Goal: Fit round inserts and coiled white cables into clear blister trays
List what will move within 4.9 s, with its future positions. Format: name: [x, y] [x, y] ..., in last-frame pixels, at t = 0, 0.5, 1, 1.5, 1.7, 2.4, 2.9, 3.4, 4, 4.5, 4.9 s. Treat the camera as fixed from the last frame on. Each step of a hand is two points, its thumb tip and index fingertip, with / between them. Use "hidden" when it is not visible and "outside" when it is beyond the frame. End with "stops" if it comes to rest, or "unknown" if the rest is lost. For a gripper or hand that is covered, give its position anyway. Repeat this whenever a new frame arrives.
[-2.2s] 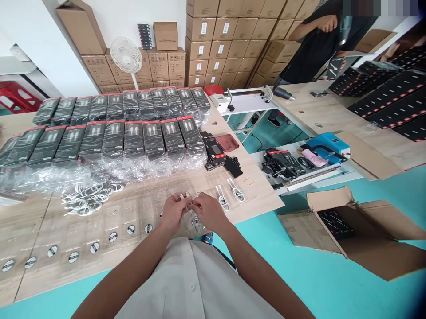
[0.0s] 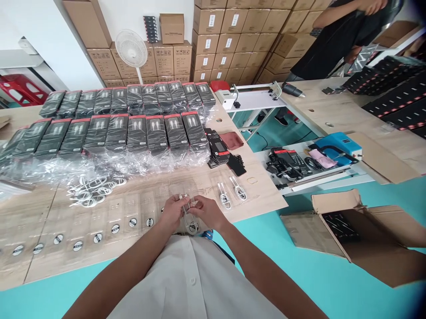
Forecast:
coiled white cable: [190, 218] [190, 219] [191, 219] [207, 203] [206, 198] [210, 199] stops
clear blister tray: [190, 219] [190, 221] [190, 221] [207, 204] [206, 200] [210, 199] stops
coiled white cable: hidden hidden hidden hidden hidden hidden hidden hidden [82, 192] [96, 202] [121, 206]
left hand: [190, 195]/[187, 197] [191, 199]/[189, 200] [192, 218]/[191, 200] [192, 200]/[187, 192] [186, 204]/[183, 198] [194, 213]/[193, 206] [210, 220]/[215, 209] [110, 196]/[111, 190] [89, 189]/[89, 189] [87, 209]/[90, 203] [110, 213]/[117, 219]
right hand: [188, 209]/[189, 204] [191, 220]/[190, 211] [191, 231]/[192, 218] [210, 209]/[212, 201] [215, 206]/[215, 199] [237, 199]/[240, 191] [241, 210]/[239, 200] [205, 214]/[203, 206] [147, 221]/[148, 216] [112, 203]/[118, 198] [120, 196]/[124, 192]

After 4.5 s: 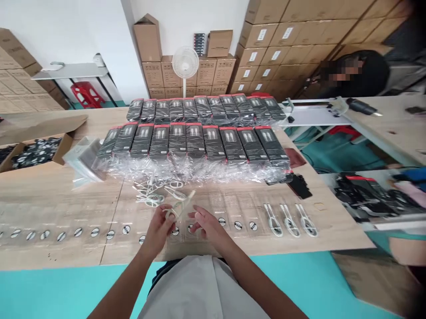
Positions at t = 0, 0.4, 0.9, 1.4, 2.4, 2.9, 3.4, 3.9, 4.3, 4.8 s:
coiled white cable: [178, 208] [214, 219] [233, 227] [235, 227] [227, 227] [258, 238] [282, 253] [274, 234] [258, 229] [250, 221]
clear blister tray: [252, 220] [252, 220] [252, 220] [252, 220] [252, 220] [252, 220] [262, 224] [256, 233] [252, 229] [246, 227]
left hand: [174, 214]/[171, 208] [205, 224]/[207, 231] [226, 239]/[220, 249] [222, 220]/[215, 239] [224, 225]/[218, 240] [236, 240]/[239, 242] [264, 220]/[245, 210] [255, 217]/[245, 209] [254, 211]/[246, 208] [243, 201]/[236, 205]
right hand: [196, 212]/[191, 207] [218, 210]/[210, 204] [242, 220]/[233, 213] [244, 214]/[235, 219] [238, 218]/[236, 208] [263, 242]/[261, 237] [285, 255]/[281, 252] [273, 221]/[266, 227] [254, 216]/[253, 223] [244, 215]/[242, 220]

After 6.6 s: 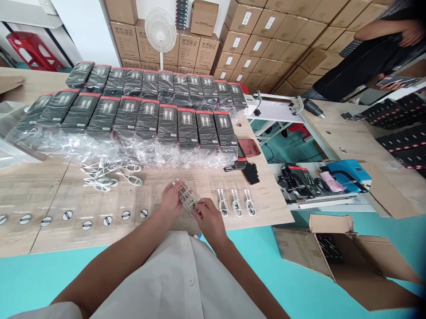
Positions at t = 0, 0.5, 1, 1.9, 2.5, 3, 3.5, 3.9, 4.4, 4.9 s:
coiled white cable: [187, 199] [188, 200] [189, 200] [193, 206] [215, 205] stops
clear blister tray: [188, 203] [189, 205] [190, 203] [193, 206] [214, 205] stops
coiled white cable: hidden hidden hidden hidden hidden [136, 179] [132, 175] [128, 171] [201, 197] [218, 198]
left hand: [184, 178]/[180, 183] [190, 184]/[184, 187] [187, 182]/[183, 186] [195, 187]/[191, 187] [156, 186]/[154, 180] [137, 185]/[141, 182] unknown
right hand: [195, 209]/[193, 211] [195, 201]/[194, 199] [194, 202]/[197, 190] [194, 213]/[194, 210] [216, 209]/[218, 205] [208, 219]/[206, 209] [198, 210]/[196, 202] [195, 208]/[192, 201] [198, 187]/[191, 182] [219, 186]/[207, 177]

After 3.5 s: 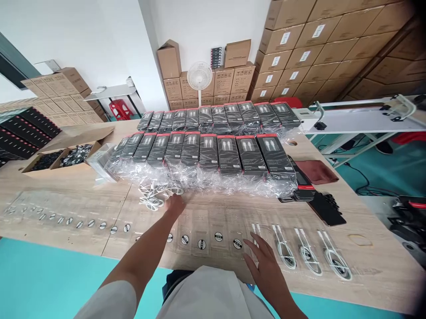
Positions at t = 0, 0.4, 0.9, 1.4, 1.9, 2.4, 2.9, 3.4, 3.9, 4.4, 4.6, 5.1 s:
coiled white cable: [174, 200] [172, 196] [249, 236] [273, 242] [260, 228] [261, 224] [262, 233] [246, 225] [244, 224] [249, 231] [277, 236] [241, 254]
clear blister tray: [236, 234] [236, 234] [236, 234] [236, 234] [236, 234] [236, 234] [236, 234] [236, 234] [236, 234] [236, 234] [236, 234] [222, 242]
right hand: [246, 252]/[243, 240] [241, 248]/[237, 238] [244, 222]/[235, 215] [273, 226]/[255, 212] [272, 223]/[264, 218] [268, 214]/[266, 217] [280, 220]/[266, 220] [250, 229]/[247, 241] [255, 220]/[250, 212] [256, 218]/[246, 212] [277, 225]/[269, 223] [241, 262]/[238, 259]

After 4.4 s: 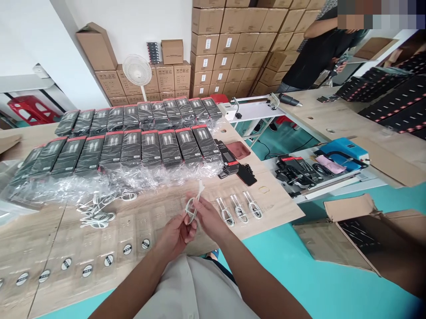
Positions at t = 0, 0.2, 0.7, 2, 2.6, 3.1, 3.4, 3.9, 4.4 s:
coiled white cable: [192, 208] [213, 204] [195, 229] [198, 217] [203, 220] [194, 216] [190, 217] [191, 217] [181, 215]
clear blister tray: [192, 219] [192, 219] [183, 225] [178, 224] [174, 219] [170, 220] [168, 219] [178, 217] [186, 219]
left hand: [186, 209]/[188, 220] [183, 212]/[190, 215] [173, 216]/[175, 216] [188, 199]/[190, 203] [184, 200]/[187, 198] [182, 196]/[181, 190] [181, 201]/[174, 187] [181, 197]/[178, 197] [179, 196]/[175, 200]
right hand: [195, 195]/[189, 193] [212, 195]/[208, 196] [195, 235]/[193, 235] [196, 205]/[196, 212] [196, 206]/[199, 212] [189, 204]/[190, 208] [186, 206]/[187, 212] unknown

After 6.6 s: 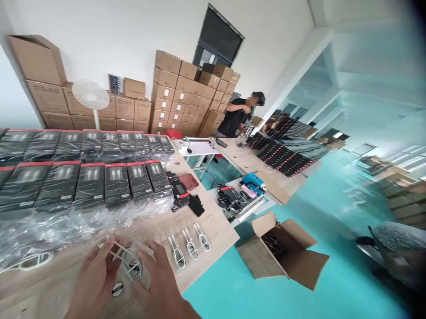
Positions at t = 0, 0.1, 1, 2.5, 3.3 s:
coiled white cable: [128, 260] [134, 255] [125, 271] [123, 273] [144, 267]
clear blister tray: [129, 263] [134, 258] [125, 276] [123, 277] [143, 270]
left hand: [119, 233]/[118, 236] [119, 232]/[119, 235] [123, 243]/[120, 248] [126, 258]/[122, 246] [146, 263]/[133, 244]
right hand: [132, 287]/[136, 248] [137, 278]/[138, 247] [128, 260]/[138, 258] [123, 284]/[131, 274] [154, 295]/[150, 277]

